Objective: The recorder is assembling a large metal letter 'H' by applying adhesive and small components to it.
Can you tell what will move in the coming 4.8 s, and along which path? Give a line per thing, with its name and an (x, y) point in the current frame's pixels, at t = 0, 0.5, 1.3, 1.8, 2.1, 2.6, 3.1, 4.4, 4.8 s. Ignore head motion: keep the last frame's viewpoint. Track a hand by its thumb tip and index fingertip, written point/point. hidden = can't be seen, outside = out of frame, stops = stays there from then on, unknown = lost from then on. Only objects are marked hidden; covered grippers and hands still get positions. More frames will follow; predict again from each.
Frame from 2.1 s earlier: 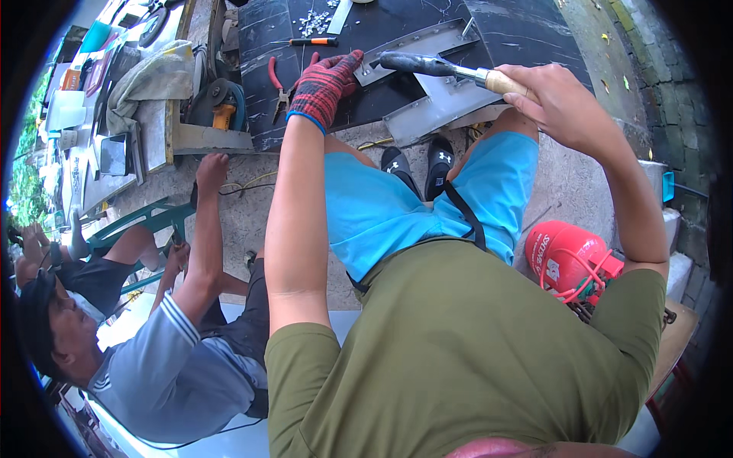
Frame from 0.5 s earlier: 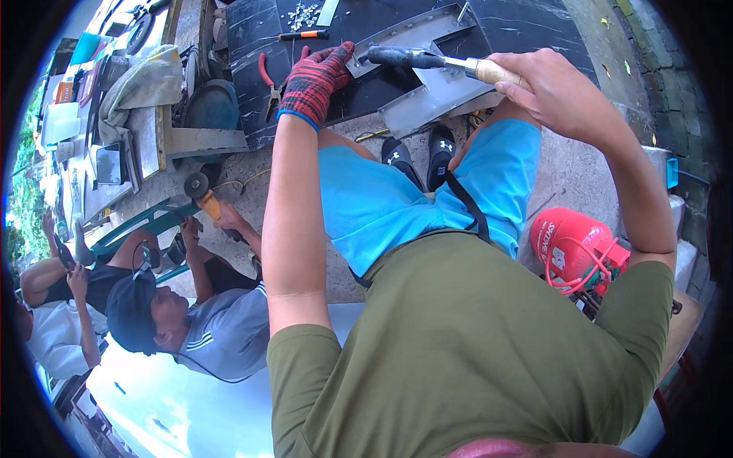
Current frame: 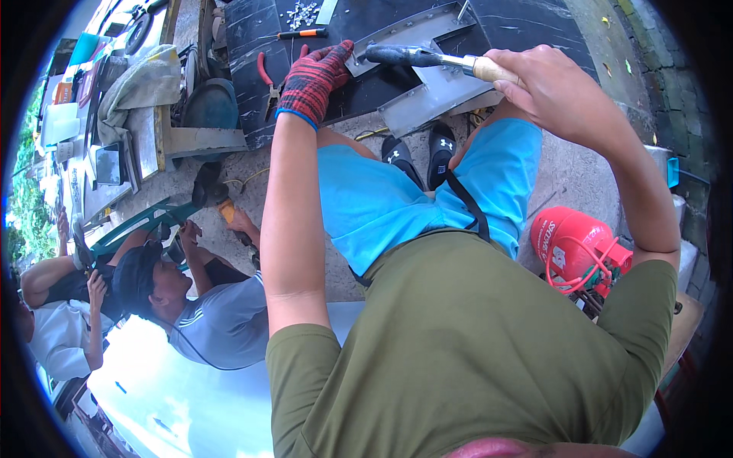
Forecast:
left hand: (344, 46)/(340, 49) (340, 71)/(339, 45) (344, 57)/(346, 50) (344, 61)/(339, 48) (345, 70)/(343, 48) (348, 73)/(340, 45) (355, 46)/(348, 51) (348, 55)/(346, 50) (348, 71)/(344, 41)
right hand: (507, 84)/(498, 64) (508, 87)/(497, 60) (511, 86)/(498, 59) (512, 82)/(498, 56) (511, 80)/(499, 55) (508, 78)/(497, 52) (507, 79)/(497, 55) (504, 77)/(491, 53) (505, 78)/(490, 51)

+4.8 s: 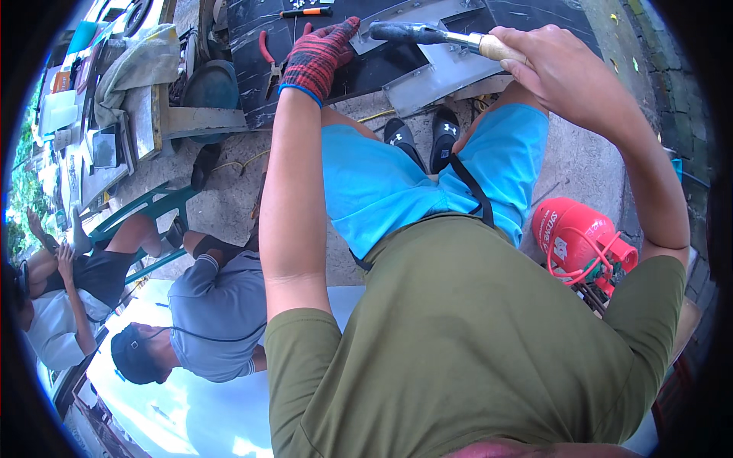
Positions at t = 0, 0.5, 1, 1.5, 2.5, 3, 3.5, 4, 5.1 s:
left hand: (352, 51)/(348, 21) (343, 16)/(351, 28) (350, 17)/(356, 30) (359, 29)/(352, 35) (349, 26)/(345, 29) (341, 14)/(350, 28) (349, 16)/(347, 29) stops
right hand: (515, 61)/(500, 33) (517, 64)/(502, 34) (518, 54)/(502, 26) (516, 58)/(503, 35) (519, 53)/(506, 32) (516, 52)/(503, 33) (517, 49)/(504, 28) (505, 43)/(508, 48) (506, 41)/(512, 48)

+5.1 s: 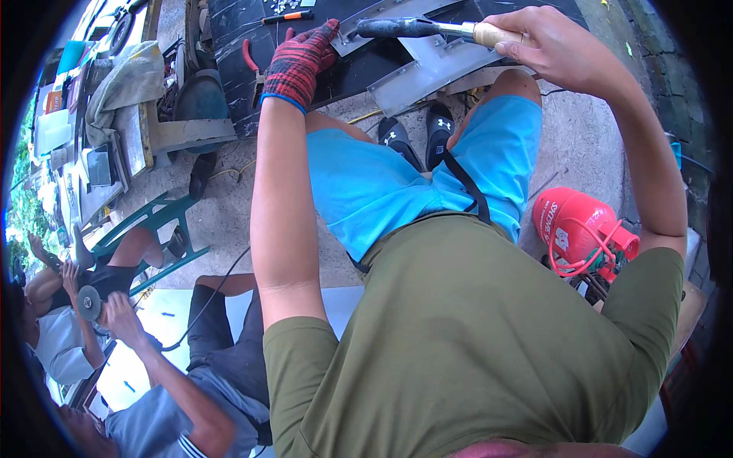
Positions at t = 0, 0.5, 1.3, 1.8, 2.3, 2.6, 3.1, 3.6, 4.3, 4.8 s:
soldering iron with wooden handle: (450, 27) (449, 26) (446, 27) (443, 26) (443, 27) (446, 26) (540, 5) outside outside outside
large metal letter H: (423, 47) (423, 47) (423, 47) (421, 47) (421, 47) (420, 47) (418, 44) (414, 43) (429, 34) (435, 32)
left hand: (327, 18)/(324, 28) (324, 14)/(329, 29) (326, 16)/(331, 29) (317, 12)/(334, 26) (322, 22)/(335, 28) (324, 19)/(324, 31) (318, 12)/(325, 22) (324, 23)/(318, 28) (354, 18)/(346, 29) (359, 21)/(351, 24)
right hand: (487, 32)/(495, 38) (488, 32)/(494, 36) (483, 31)/(493, 35) (482, 30)/(493, 35) (480, 32)/(492, 36) (485, 30)/(496, 32) (559, 21)/(548, 12) outside outside outside

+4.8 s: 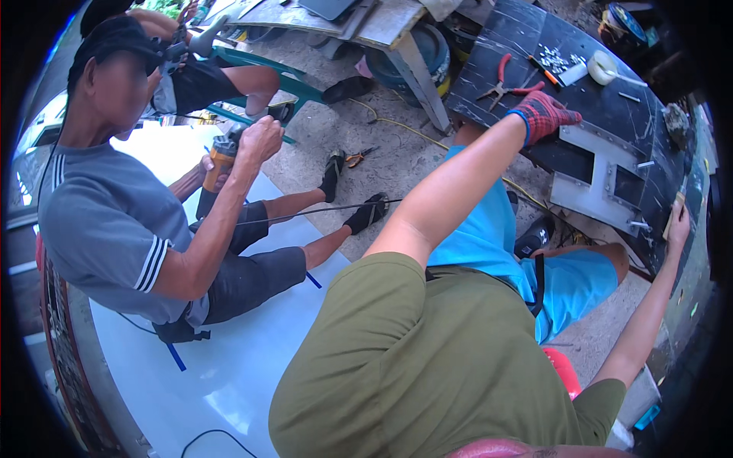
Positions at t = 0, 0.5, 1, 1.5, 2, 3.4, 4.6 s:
soldering iron with wooden handle: (683, 188) (675, 175) (672, 185) (675, 182) stops
large metal letter H: (602, 175) (586, 169) (583, 166) (591, 170) (593, 172) (586, 176) (584, 169)
left hand: (577, 125)/(566, 118) (555, 100)/(546, 100) (551, 98)/(539, 93) (538, 191)/(531, 172) (544, 186)/(528, 176) (567, 109)/(568, 100) (500, 87)/(494, 77)
right hand: (676, 200)/(679, 197) (665, 192)/(671, 192) (671, 193)/(672, 194) (664, 181)/(667, 174) (641, 158)/(643, 150) (592, 252)/(599, 249) (559, 75)/(552, 72)

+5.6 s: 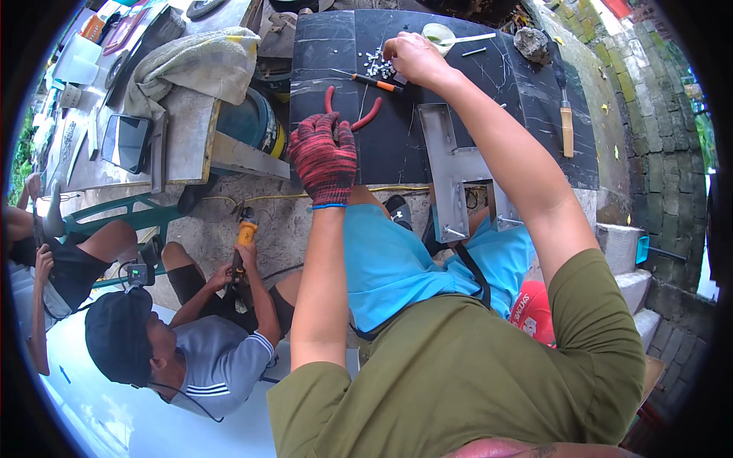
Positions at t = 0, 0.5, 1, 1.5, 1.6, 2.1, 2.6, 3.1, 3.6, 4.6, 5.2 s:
small silver solder piece: hidden hidden hidden hidden hidden hidden hidden (562, 108) (576, 176) (493, 130) (486, 126)
right hand: (394, 60)/(384, 57) (386, 57)/(386, 51) (392, 58)/(385, 53) (386, 58)/(382, 54) (385, 58)/(381, 54) (376, 46)/(377, 41) (413, 46)/(413, 41) (569, 118)/(564, 104) (579, 183)/(581, 172) (492, 131)/(495, 127) (495, 130)/(494, 123)

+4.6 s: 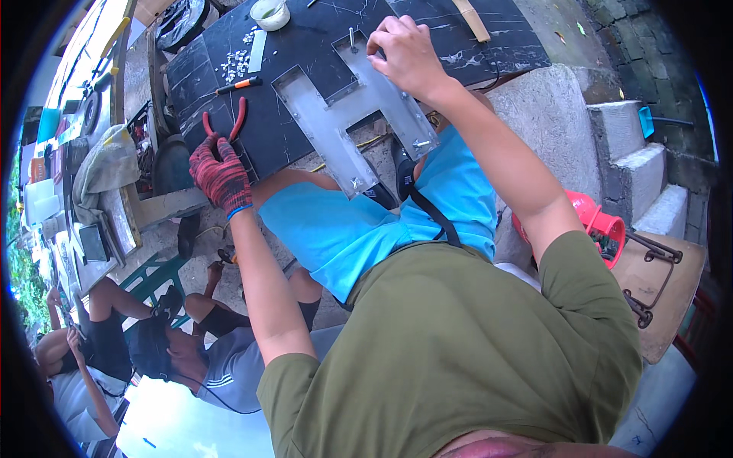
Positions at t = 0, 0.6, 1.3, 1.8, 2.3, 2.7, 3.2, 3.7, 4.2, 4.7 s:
soldering iron with wooden handle: (460, 2) (460, 2) (460, 2) (460, 2) (460, 2) (460, 2) (460, 2) (461, 5) outside (466, 65)
left hand: (222, 140)/(213, 138) (223, 141)/(215, 137) (223, 140)/(216, 136) (224, 140)/(216, 136) (223, 140)/(215, 137) (223, 141)/(215, 138) (223, 141)/(215, 138) (220, 141)/(209, 137) (270, 112)/(252, 98) (318, 90)/(301, 66)
right hand: (373, 58)/(375, 52) (379, 55)/(374, 49) (373, 44)/(376, 43) (369, 39)/(372, 38) (370, 44)/(372, 42) (363, 42)/(366, 39) (362, 43)/(364, 39) outside (470, 9)/(478, 1) (521, 103)/(508, 68)

